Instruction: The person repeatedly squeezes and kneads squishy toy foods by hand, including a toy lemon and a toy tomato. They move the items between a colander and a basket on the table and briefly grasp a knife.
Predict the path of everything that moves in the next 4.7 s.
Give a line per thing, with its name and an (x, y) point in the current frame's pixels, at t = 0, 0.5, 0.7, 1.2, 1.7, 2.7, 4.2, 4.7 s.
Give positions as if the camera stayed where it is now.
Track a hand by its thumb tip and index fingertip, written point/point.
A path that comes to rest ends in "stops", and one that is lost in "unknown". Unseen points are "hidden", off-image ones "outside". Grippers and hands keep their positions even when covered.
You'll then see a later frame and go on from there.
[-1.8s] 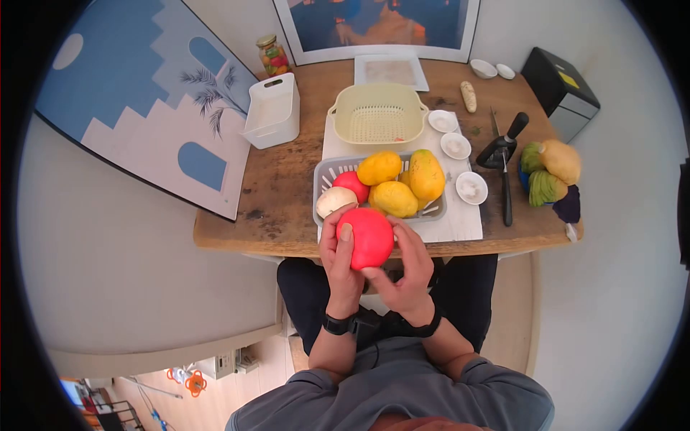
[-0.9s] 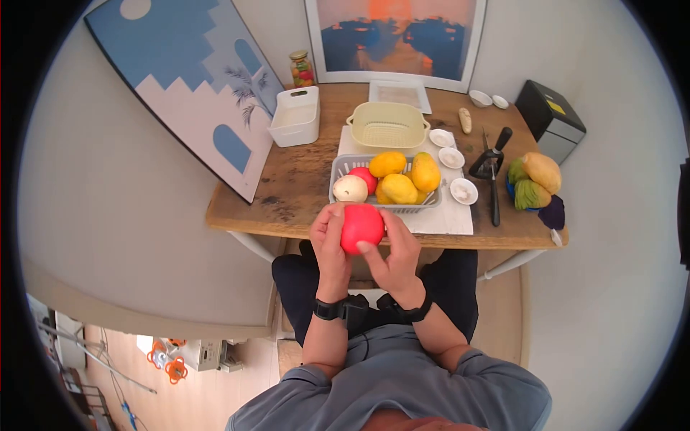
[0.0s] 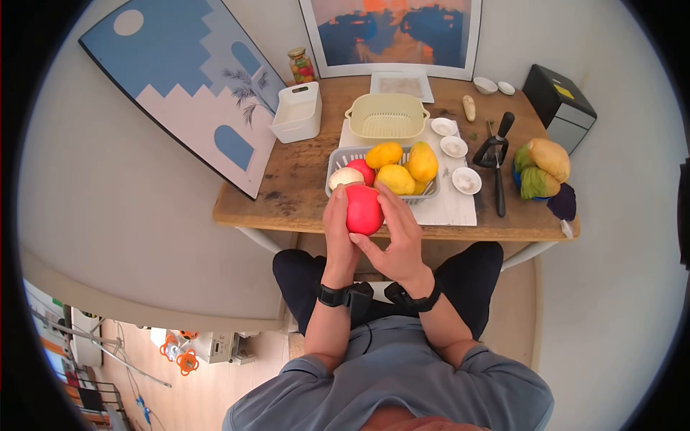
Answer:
red squishy toy tomato: (363, 210) (395, 194) (387, 199) (378, 209) (368, 205) (357, 212) (377, 215) (361, 208)
left hand: (336, 190)/(358, 183) (381, 173)/(393, 169) (367, 181)/(377, 177) (354, 188)/(375, 191) (354, 188)/(371, 177) (333, 191)/(362, 184) (366, 198)/(380, 184) (335, 186)/(357, 179)
right hand: (358, 227)/(384, 191) (425, 189)/(394, 197) (406, 193)/(396, 200) (369, 221)/(392, 188) (368, 215)/(383, 197) (363, 236)/(380, 199) (399, 200)/(383, 199) (354, 231)/(374, 194)

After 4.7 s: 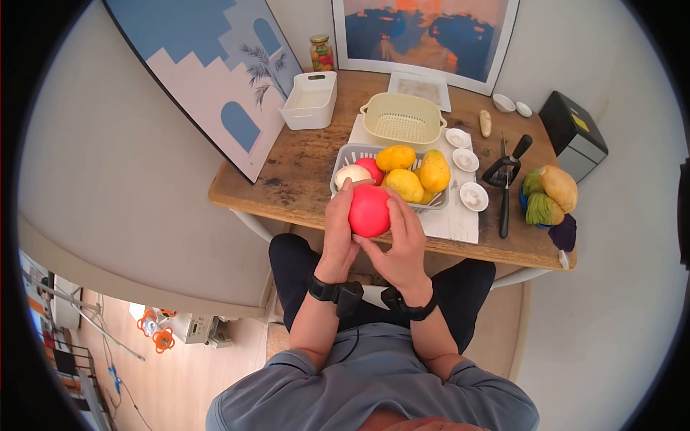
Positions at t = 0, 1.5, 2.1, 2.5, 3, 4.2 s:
red squishy toy tomato: (369, 211) (385, 216) (386, 214) (377, 208) (394, 204) (379, 213)
left hand: (345, 184)/(368, 180) (375, 199)/(386, 190) (366, 190)/(385, 182) (369, 190)/(379, 179) (379, 194)/(386, 178) (362, 194)/(374, 186)
right hand: (358, 235)/(386, 198) (408, 211)/(379, 225) (374, 229)/(400, 199) (382, 223)/(398, 207) (410, 218)/(398, 200) (382, 226)/(395, 212)

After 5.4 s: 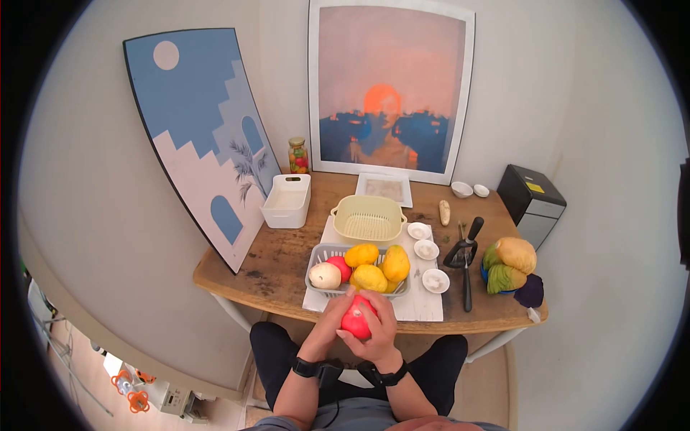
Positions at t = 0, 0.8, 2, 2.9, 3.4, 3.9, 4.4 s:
red squishy toy tomato: (359, 317) (380, 318) (368, 321) (378, 319) (354, 317) (385, 321) (351, 315)
left hand: (351, 289)/(364, 292) (377, 307)/(380, 298) (374, 309)/(378, 300) (394, 323)/(388, 297) (343, 286)/(359, 288) (397, 333)/(395, 300) (339, 288)/(357, 291)
right hand: (340, 324)/(360, 300) (403, 309)/(396, 299) (389, 305)/(377, 293) (390, 300)/(379, 292) (341, 325)/(353, 302) (397, 295)/(383, 292) (343, 321)/(365, 296)

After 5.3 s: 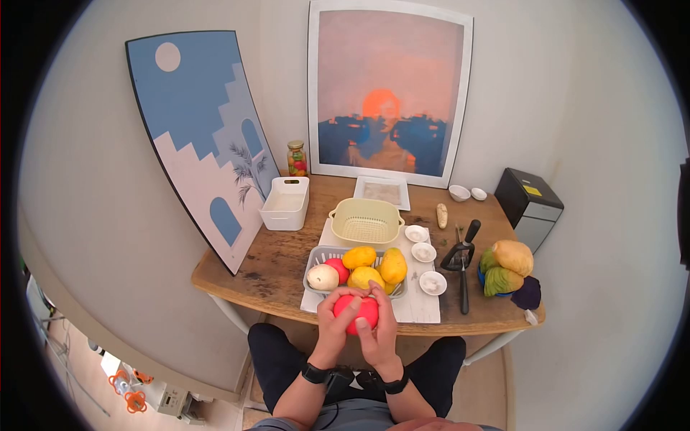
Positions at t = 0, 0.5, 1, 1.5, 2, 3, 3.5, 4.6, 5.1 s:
red squishy toy tomato: (356, 314) (371, 314) (359, 315) (368, 318) (358, 318) (384, 319) (352, 315) (359, 322) (355, 314)
left hand: (361, 301)/(362, 296) (372, 306)/(372, 289) (368, 311)/(362, 293) (349, 294)/(364, 296) (362, 308)/(363, 299) (396, 334)/(396, 295) (334, 285)/(353, 287) (364, 311)/(366, 302) (335, 287)/(358, 288)
right hand: (361, 314)/(373, 290) (380, 307)/(381, 296) (377, 308)/(369, 298) (362, 320)/(382, 300) (375, 306)/(365, 297) (408, 301)/(392, 296) (339, 330)/(353, 313) (379, 308)/(368, 301) (338, 334)/(366, 298)

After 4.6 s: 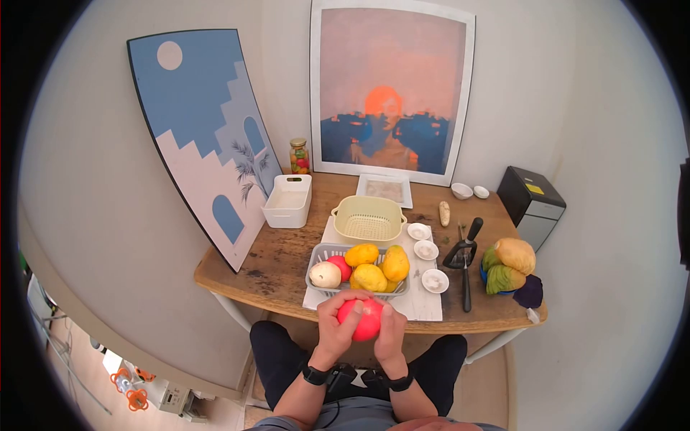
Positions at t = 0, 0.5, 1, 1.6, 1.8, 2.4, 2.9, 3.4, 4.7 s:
red squishy toy tomato: (361, 319) (358, 311) (370, 318) (351, 320) (373, 313) (351, 311) (369, 328) (381, 322) (386, 318)
left hand: (366, 308)/(369, 299) (338, 284)/(360, 285) (384, 321)/(378, 293) (337, 288)/(354, 290) (375, 302)/(373, 289) (338, 289)/(350, 288) (367, 301)/(374, 305) (397, 327)/(390, 297) (400, 328)/(394, 295)
right hand: (382, 305)/(370, 298) (340, 331)/(368, 295) (393, 298)/(371, 298) (340, 335)/(360, 304) (384, 305)/(386, 291) (346, 320)/(367, 289) (367, 318)/(368, 313) (402, 295)/(387, 298) (400, 297)/(388, 290)

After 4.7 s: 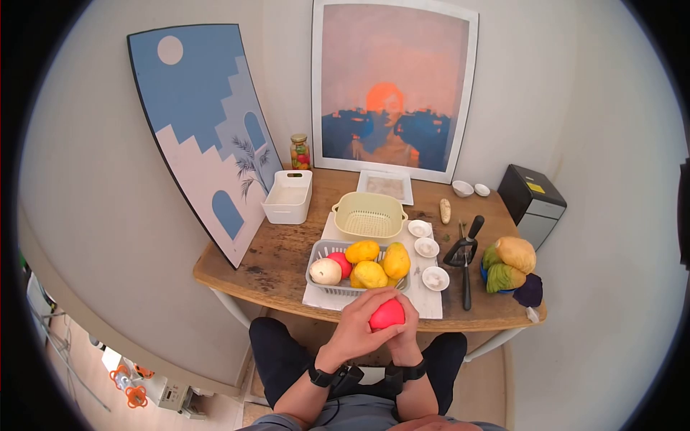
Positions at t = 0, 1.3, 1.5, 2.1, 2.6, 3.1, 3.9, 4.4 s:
red squishy toy tomato: (387, 316) (380, 316) (386, 319) (350, 308) (358, 305) (366, 307) (388, 297) (381, 292)
left hand: (402, 326)/(395, 293) (388, 310)/(383, 294) (398, 325)/(392, 297) (333, 285)/(349, 287) (344, 285)/(360, 280) (372, 300)/(371, 282) (396, 309)/(383, 277) (372, 282)/(370, 275)
right hand: (401, 294)/(389, 288) (397, 303)/(386, 296) (399, 298)/(384, 294) (341, 320)/(367, 288) (345, 321)/(370, 291) (391, 291)/(373, 285) (404, 291)/(397, 279) (380, 297)/(393, 280)

